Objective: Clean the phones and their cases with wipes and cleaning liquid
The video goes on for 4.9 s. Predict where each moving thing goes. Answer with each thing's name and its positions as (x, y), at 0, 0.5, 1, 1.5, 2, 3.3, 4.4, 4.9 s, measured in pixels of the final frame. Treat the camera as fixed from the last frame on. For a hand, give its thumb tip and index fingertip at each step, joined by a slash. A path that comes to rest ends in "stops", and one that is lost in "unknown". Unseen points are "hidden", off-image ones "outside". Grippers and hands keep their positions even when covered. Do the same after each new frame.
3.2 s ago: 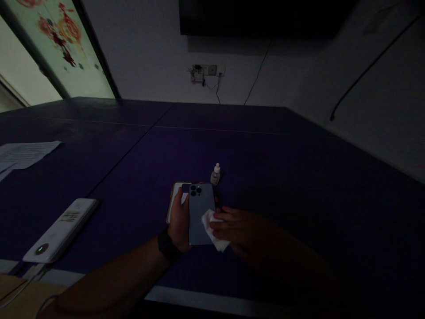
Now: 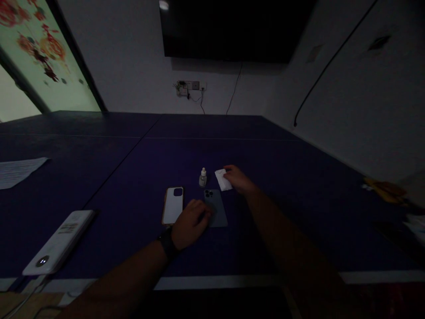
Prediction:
blue-gray smartphone: (216, 208) (216, 208) (213, 209) (218, 198) (215, 204) (201, 215) (203, 203) (203, 211)
patterned phone case with white interior: (173, 205) (173, 205) (173, 205) (174, 207) (189, 199) (201, 215) (204, 201) (202, 213)
white folded wipe: (223, 179) (214, 177) stops
left hand: (211, 213)/(214, 219) (210, 211)/(212, 219) (183, 184)/(183, 192) (169, 196)/(164, 202) (184, 193)/(182, 190) (190, 199)/(195, 195) (197, 206)/(202, 200) (190, 212)/(196, 207)
right hand: (215, 176)/(218, 173) (214, 171)/(219, 165) (201, 204)/(211, 200) (211, 184)/(205, 195) (218, 190)/(203, 190) (206, 195)/(206, 189) (210, 200)/(202, 198) (208, 217)/(202, 205)

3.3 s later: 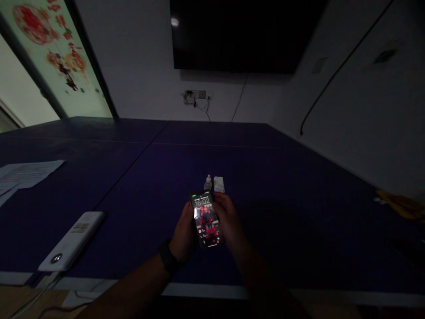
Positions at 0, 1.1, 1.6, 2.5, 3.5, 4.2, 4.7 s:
blue-gray smartphone: (207, 221) (209, 209) (210, 217) (225, 207) (212, 219) (213, 216) (213, 215)
patterned phone case with white interior: (205, 222) (209, 207) (208, 219) (221, 206) (210, 220) (210, 217) (211, 216)
left hand: (195, 204)/(200, 201) (203, 212)/(207, 207) (195, 218)/(201, 214) (214, 223)/(215, 196) (206, 226)/(207, 216) (205, 221)/(206, 213) (212, 222)/(212, 215)
right hand: (210, 202)/(211, 196) (215, 207)/(207, 204) (213, 223)/(207, 211) (222, 212)/(218, 205) (216, 228)/(212, 215) (216, 220)/(208, 212) (213, 219)/(209, 212)

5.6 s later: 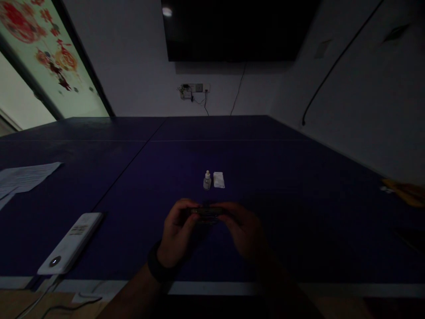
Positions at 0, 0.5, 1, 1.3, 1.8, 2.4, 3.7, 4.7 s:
blue-gray smartphone: (207, 212) (207, 216) (206, 211) (199, 212) (198, 217) (208, 217) (211, 214) (205, 219)
patterned phone case with white interior: (207, 211) (207, 215) (206, 211) (199, 212) (198, 217) (208, 218) (210, 215) (205, 220)
left hand: (197, 214)/(198, 209) (208, 217)/(211, 215) (189, 196)/(212, 213) (190, 195)/(210, 199) (189, 199)/(208, 204) (198, 204)/(206, 201) (199, 207)/(200, 195) (199, 204)/(207, 210)
right hand: (220, 213)/(212, 209) (217, 214)/(209, 213) (223, 224)/(211, 217) (212, 241)/(205, 239) (219, 212)/(216, 199) (214, 199)/(210, 198) (214, 202)/(205, 207) (214, 208)/(201, 207)

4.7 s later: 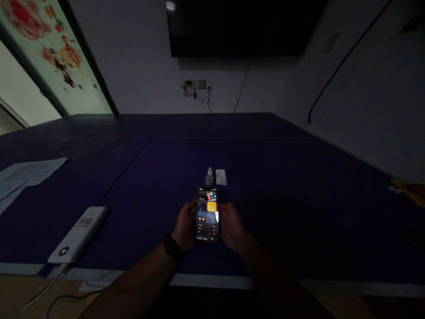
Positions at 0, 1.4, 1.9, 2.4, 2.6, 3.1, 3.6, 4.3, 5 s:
left hand: (201, 200)/(209, 206) (205, 208)/(204, 201) unknown
right hand: (216, 204)/(203, 203) (213, 208)/(214, 196) (210, 212)/(209, 199) (211, 211)/(211, 204) (223, 197)/(220, 187) (221, 196)/(219, 184) (225, 193)/(220, 187) (234, 182)/(229, 179) (234, 182)/(230, 182)

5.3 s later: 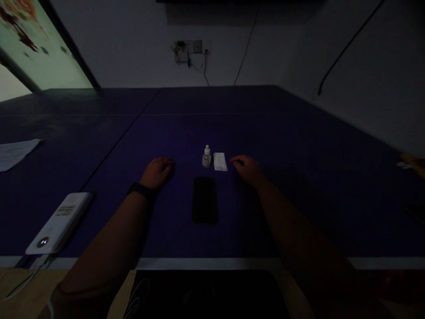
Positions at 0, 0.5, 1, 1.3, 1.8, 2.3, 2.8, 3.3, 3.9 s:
blue-gray smartphone: (205, 199) (205, 199) (205, 199) (205, 199) (205, 199) (205, 199) (205, 199) (213, 199) (206, 176)
left hand: (172, 165)/(176, 164) (173, 166)/(177, 164) (173, 167)/(177, 164) (173, 167)/(177, 164) (188, 178)/(191, 166) (201, 195)/(199, 179) (196, 218)/(200, 178) (201, 212)/(203, 176) (195, 177)/(198, 172)
right hand: (234, 162)/(229, 163) (233, 163)/(229, 164) (231, 166)/(226, 164) (231, 166)/(227, 165) (219, 176)/(217, 170) (204, 201)/(208, 180) (206, 208)/(210, 178) (207, 193)/(211, 175) (216, 174)/(210, 170)

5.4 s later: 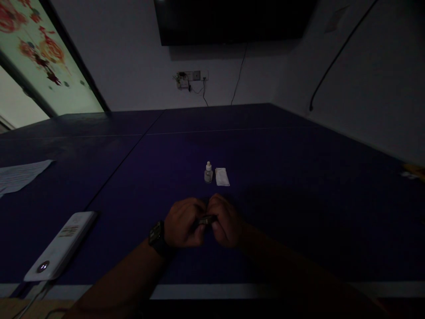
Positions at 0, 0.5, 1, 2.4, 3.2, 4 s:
blue-gray smartphone: (206, 220) (208, 223) (208, 218) (210, 212) stops
patterned phone case with white interior: (206, 220) (207, 223) (207, 218) (206, 207) (205, 197) (208, 201)
left hand: (205, 224)/(206, 225) (207, 229)/(207, 228) (204, 224)/(205, 224) (205, 200)/(200, 210) (207, 197)/(209, 206) (209, 199)/(211, 210)
right hand: (211, 225)/(207, 223) (214, 222)/(208, 225) (215, 220)/(208, 220) (202, 214)/(208, 198) (198, 217)/(204, 204) (198, 217)/(206, 213)

